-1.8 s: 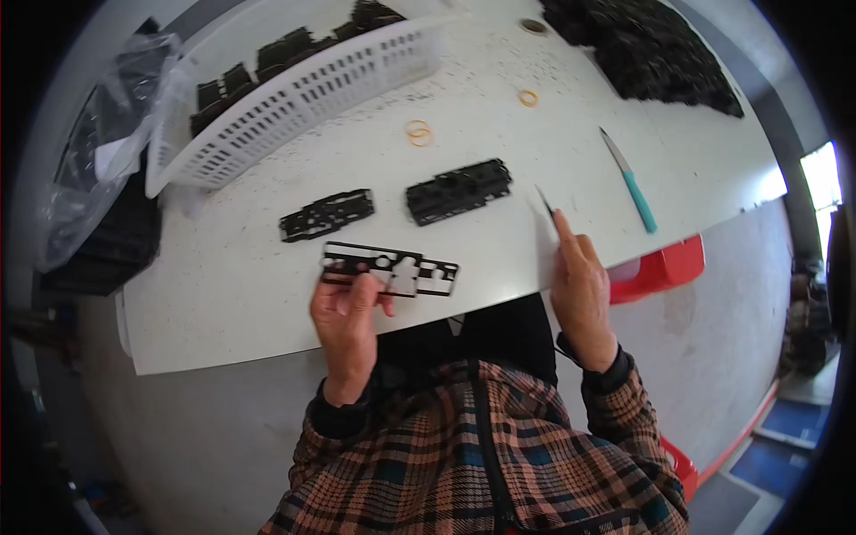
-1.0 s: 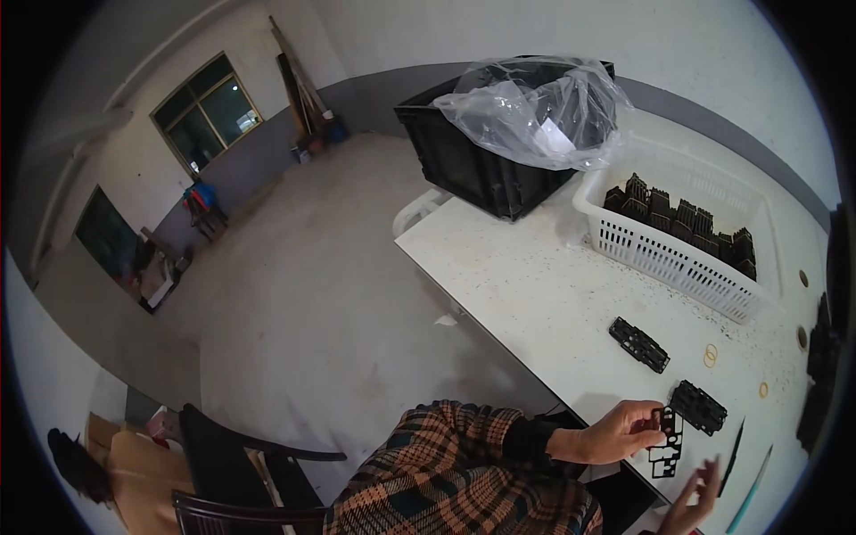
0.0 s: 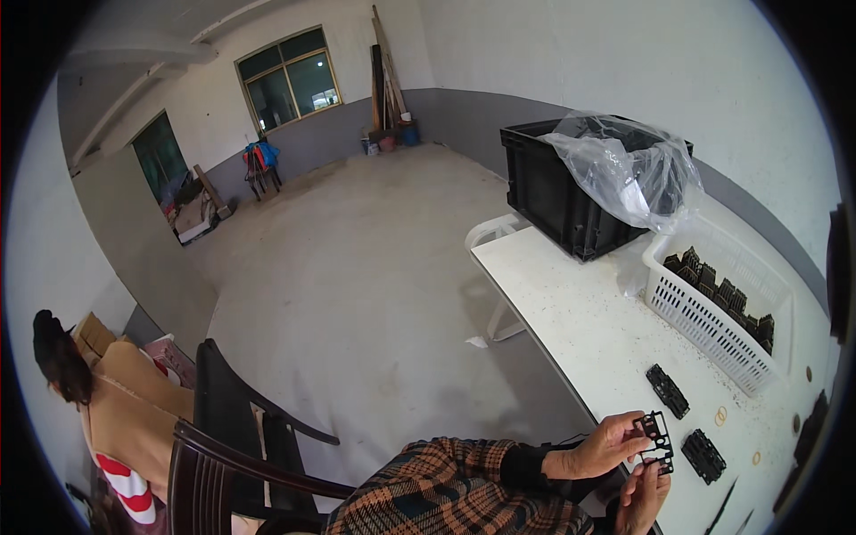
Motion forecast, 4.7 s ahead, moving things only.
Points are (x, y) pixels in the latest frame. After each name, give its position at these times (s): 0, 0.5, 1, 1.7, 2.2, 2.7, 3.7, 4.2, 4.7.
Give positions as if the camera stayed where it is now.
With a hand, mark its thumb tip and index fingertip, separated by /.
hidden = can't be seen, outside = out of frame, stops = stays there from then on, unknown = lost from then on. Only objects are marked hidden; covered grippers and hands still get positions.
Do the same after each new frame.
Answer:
black plastic frame with cutouts: (654, 443) (650, 453) (645, 449) (651, 453) (659, 470) (658, 460) (668, 456) (672, 482) (665, 490)
left hand: (643, 443)/(657, 415) (645, 451)/(643, 446) (642, 447)/(633, 444) (648, 454)/(638, 451) (653, 468)/(654, 465) (655, 450)/(665, 445) (664, 450)/(667, 447) (667, 457)/(676, 449) (662, 461)/(669, 458)
right hand: (654, 462)/(639, 469) (645, 468)/(634, 466) (637, 465)/(621, 467) (641, 469)/(627, 479) (649, 489)/(645, 487) (653, 485)/(643, 483) (665, 486)/(679, 473) (669, 510)/(678, 499) (669, 517)/(676, 506)

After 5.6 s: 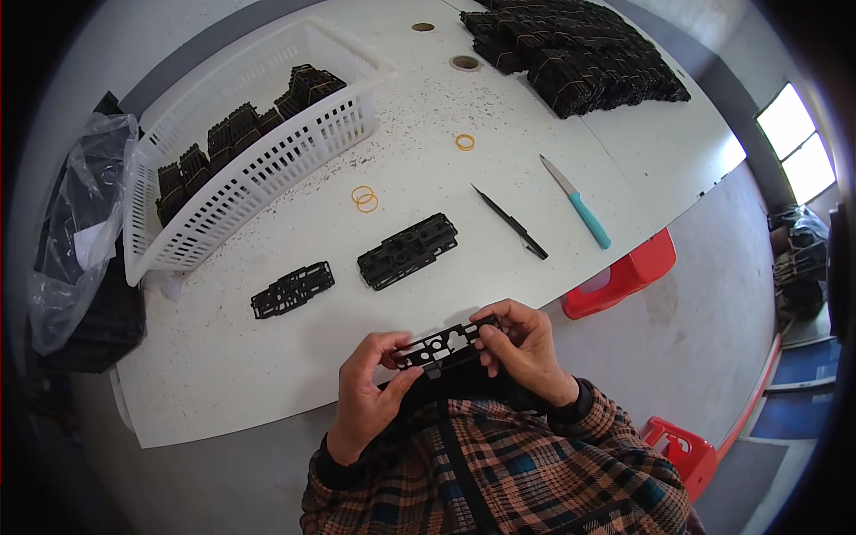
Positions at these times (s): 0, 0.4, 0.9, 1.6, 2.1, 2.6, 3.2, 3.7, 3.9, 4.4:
black plastic frame with cutouts: (445, 344) (449, 350) (439, 340) (418, 291) (401, 247) stops
left hand: (412, 360)/(407, 340) (409, 364)/(416, 351) (414, 377)/(406, 329) (385, 330)/(374, 294) (370, 280)/(356, 248) (372, 278)/(358, 249) (373, 277)/(359, 250) stops
right hand: (482, 328)/(471, 318) (491, 342)/(482, 333) (477, 350)/(469, 323) (465, 297)/(446, 262) (445, 246)/(430, 218) (444, 244)/(431, 219) (444, 243)/(430, 219) (443, 242)/(428, 221) (441, 241)/(428, 221) (442, 239)/(432, 214)

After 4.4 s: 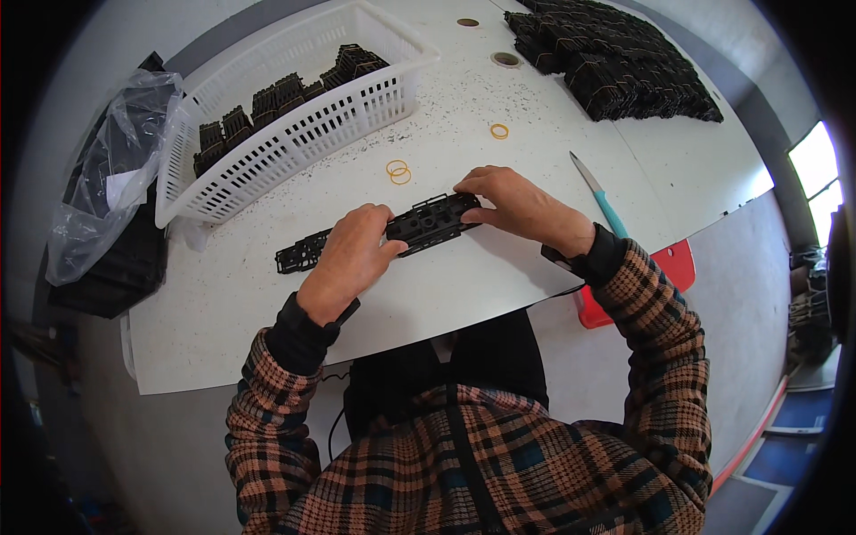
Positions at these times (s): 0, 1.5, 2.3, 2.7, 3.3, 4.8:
right hand: (468, 217)/(461, 193) (472, 219)/(459, 197) (472, 218)/(458, 196) (470, 221)/(453, 183) (433, 238)/(413, 207) (443, 243)/(411, 215)

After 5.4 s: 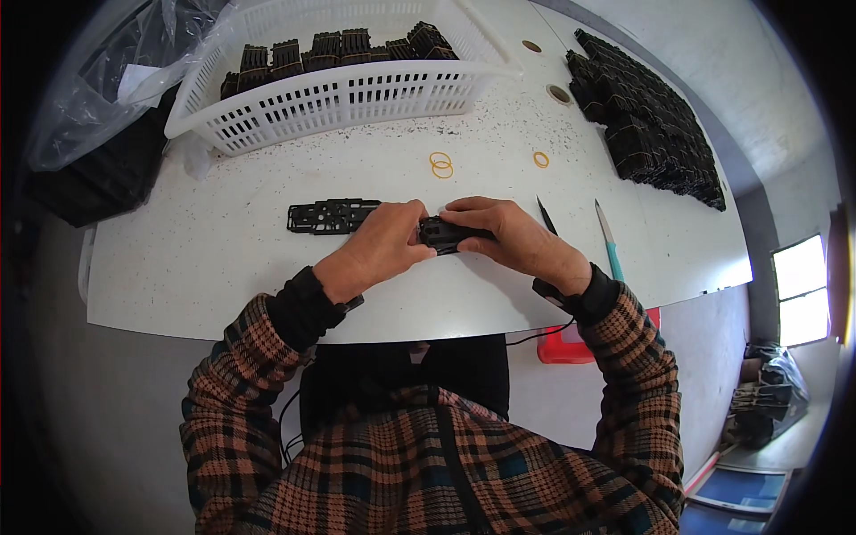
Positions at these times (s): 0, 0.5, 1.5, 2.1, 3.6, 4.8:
left hand: (428, 252)/(420, 226) (426, 252)/(415, 231) (426, 253)/(416, 230) (424, 252)/(418, 227) (427, 253)/(424, 225) (416, 273)/(426, 268)
right hand: (466, 250)/(445, 214) (466, 248)/(449, 212) (464, 247)/(441, 215) (465, 249)/(449, 219) (469, 250)/(450, 219) (485, 257)/(463, 217)

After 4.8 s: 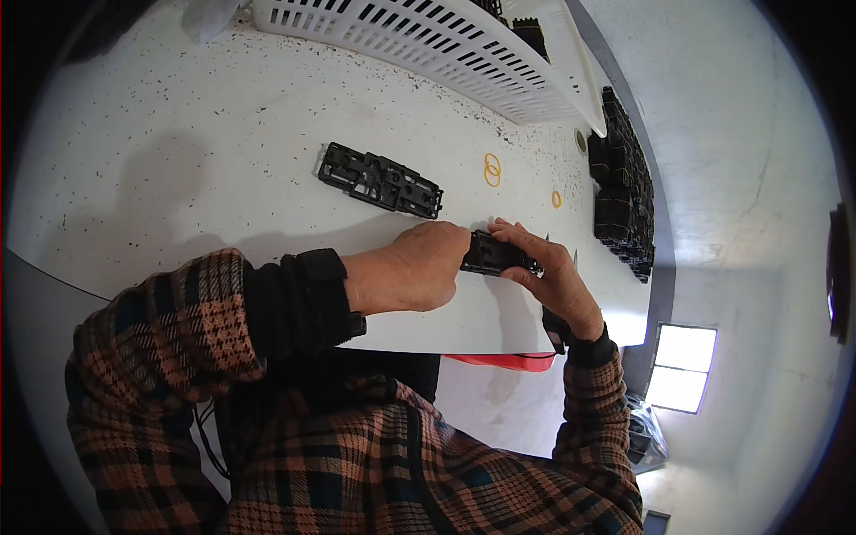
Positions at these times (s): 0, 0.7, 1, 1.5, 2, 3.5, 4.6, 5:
left hand: (435, 275)/(441, 269) (466, 265)/(471, 234) (463, 258)/(467, 232) (459, 260)/(454, 235) (457, 262)/(450, 238) (455, 261)/(440, 243) (465, 260)/(458, 226) (464, 259)/(456, 228)

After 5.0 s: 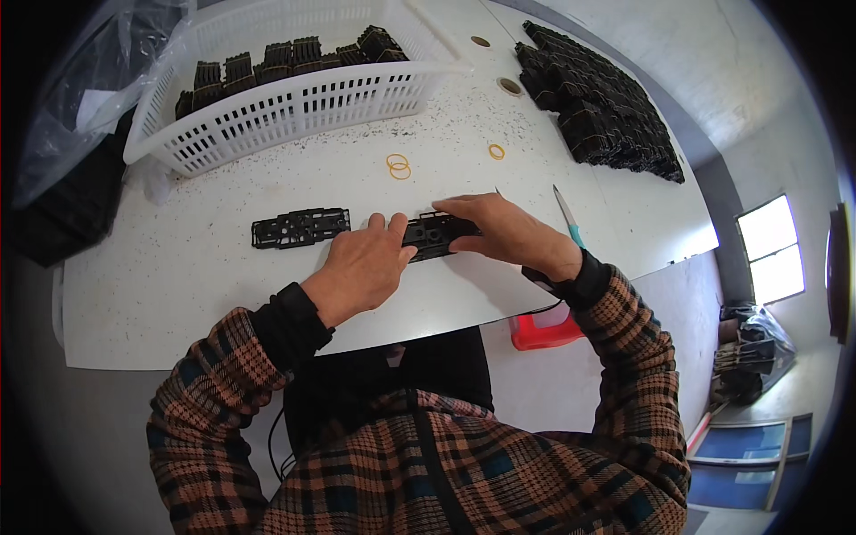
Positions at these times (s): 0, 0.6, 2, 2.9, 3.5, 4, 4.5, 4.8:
left hand: (407, 252)/(390, 230) (414, 250)/(395, 224) (439, 260)/(411, 229) stops
right hand: (455, 246)/(432, 203) (465, 245)/(443, 215) (476, 241)/(466, 213) (476, 236)/(462, 213) (476, 243)/(462, 222) (477, 243)/(460, 219) (463, 248)/(448, 224) (463, 251)/(456, 231)

